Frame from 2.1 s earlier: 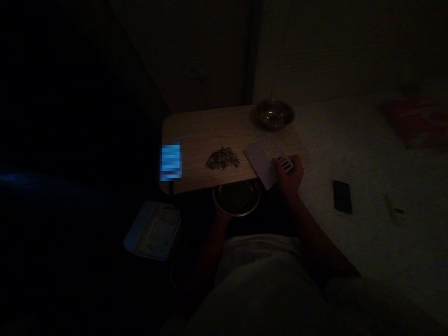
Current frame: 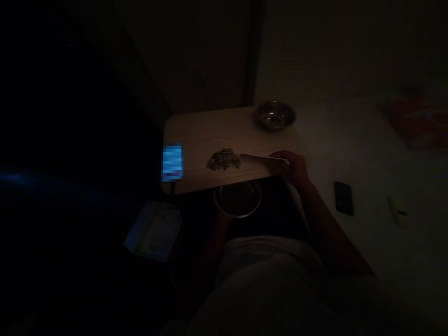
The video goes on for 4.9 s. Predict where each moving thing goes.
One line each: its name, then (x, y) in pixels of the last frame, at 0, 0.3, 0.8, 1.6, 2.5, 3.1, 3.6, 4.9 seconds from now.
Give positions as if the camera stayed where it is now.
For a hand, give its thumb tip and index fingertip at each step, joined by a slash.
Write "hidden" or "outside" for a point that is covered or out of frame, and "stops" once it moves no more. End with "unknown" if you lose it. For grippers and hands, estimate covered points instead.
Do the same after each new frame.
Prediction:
white slotted plastic scraper: (265, 160) (265, 161) (273, 144) (265, 158) (263, 164) (266, 163) (264, 163) (264, 165)
right hand: (276, 160)/(270, 159) (276, 160)/(270, 159) (280, 150)/(284, 146) (270, 156)/(276, 157) (268, 158)/(272, 158) (271, 157)/(274, 157) (269, 158)/(271, 158) (269, 161)/(272, 159)

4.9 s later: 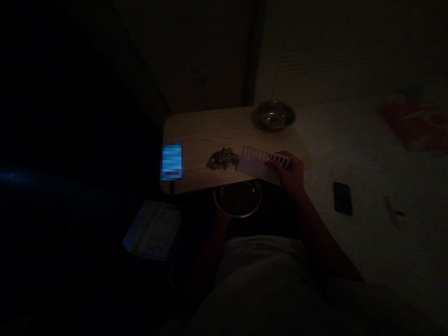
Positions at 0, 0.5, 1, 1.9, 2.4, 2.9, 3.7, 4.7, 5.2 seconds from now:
white slotted plastic scraper: (263, 165) (265, 165) (264, 165) (255, 173) (263, 165) (263, 165) (256, 166) (263, 167) (260, 162)
right hand: (269, 161)/(271, 159) (270, 161)/(273, 160) (269, 161)/(271, 160) (262, 166)/(266, 166) (270, 160)/(274, 160) (269, 160)/(272, 160) (259, 163)/(261, 162) (269, 160)/(272, 160) (267, 158)/(270, 158)

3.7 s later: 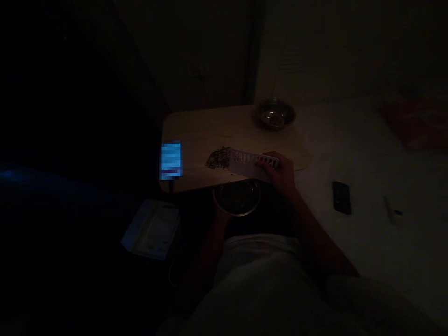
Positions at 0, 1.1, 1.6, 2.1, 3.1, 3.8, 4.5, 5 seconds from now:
white slotted plastic scraper: (255, 165) (261, 166) (259, 161) (265, 161) (259, 162) (257, 164) stops
right hand: (258, 162)/(260, 161) (268, 159)/(271, 159) (266, 157)/(268, 157) (272, 157)/(275, 157) (264, 159)/(267, 158) (262, 160)/(265, 160) (264, 164)/(268, 164) (264, 163)/(268, 162)

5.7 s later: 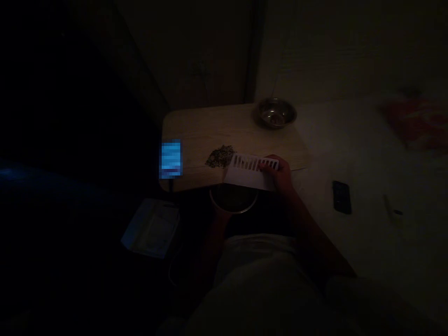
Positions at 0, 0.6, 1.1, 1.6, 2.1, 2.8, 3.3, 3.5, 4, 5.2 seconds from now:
white slotted plastic scraper: (251, 172) (260, 164) (258, 164) (254, 166) (250, 168) (260, 166) (272, 154) (269, 161) (265, 164) (248, 167)
right hand: (260, 165)/(264, 165) (266, 159)/(270, 159) (263, 159)/(267, 159) (260, 160)/(263, 160) (256, 163)/(259, 162) (268, 159)/(272, 159) (280, 154)/(287, 155) (275, 159)/(281, 159) (271, 161)/(276, 162) (253, 166)/(257, 165)

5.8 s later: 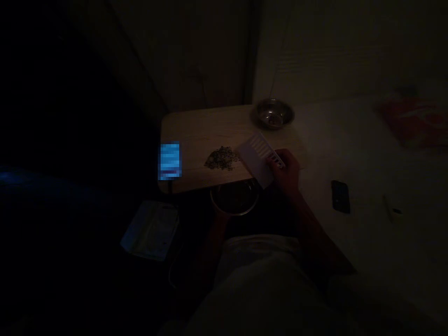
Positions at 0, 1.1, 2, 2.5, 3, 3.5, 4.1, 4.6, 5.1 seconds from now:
white slotted plastic scraper: (261, 160) (264, 167) (262, 170) (263, 166) (265, 165) (264, 167) (265, 166) (267, 167) (262, 159)

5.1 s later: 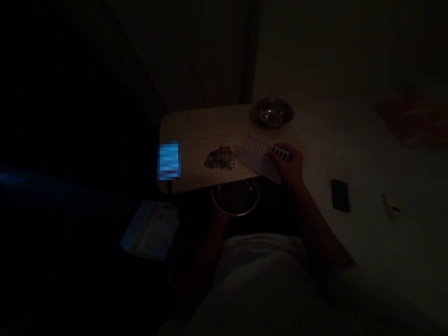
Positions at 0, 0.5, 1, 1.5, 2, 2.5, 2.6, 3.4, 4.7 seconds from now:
white slotted plastic scraper: (262, 158) (260, 159) (262, 162) (261, 163) (262, 165) (258, 165) (257, 165) (255, 165) (258, 170)
right hand: (268, 153)/(271, 151) (265, 155)/(267, 152) (266, 156)/(269, 154) (265, 158)/(267, 156) (265, 160)/(268, 158) (263, 160)/(265, 158) (261, 160)/(263, 158) (258, 160)/(259, 157) (265, 160)/(268, 159)

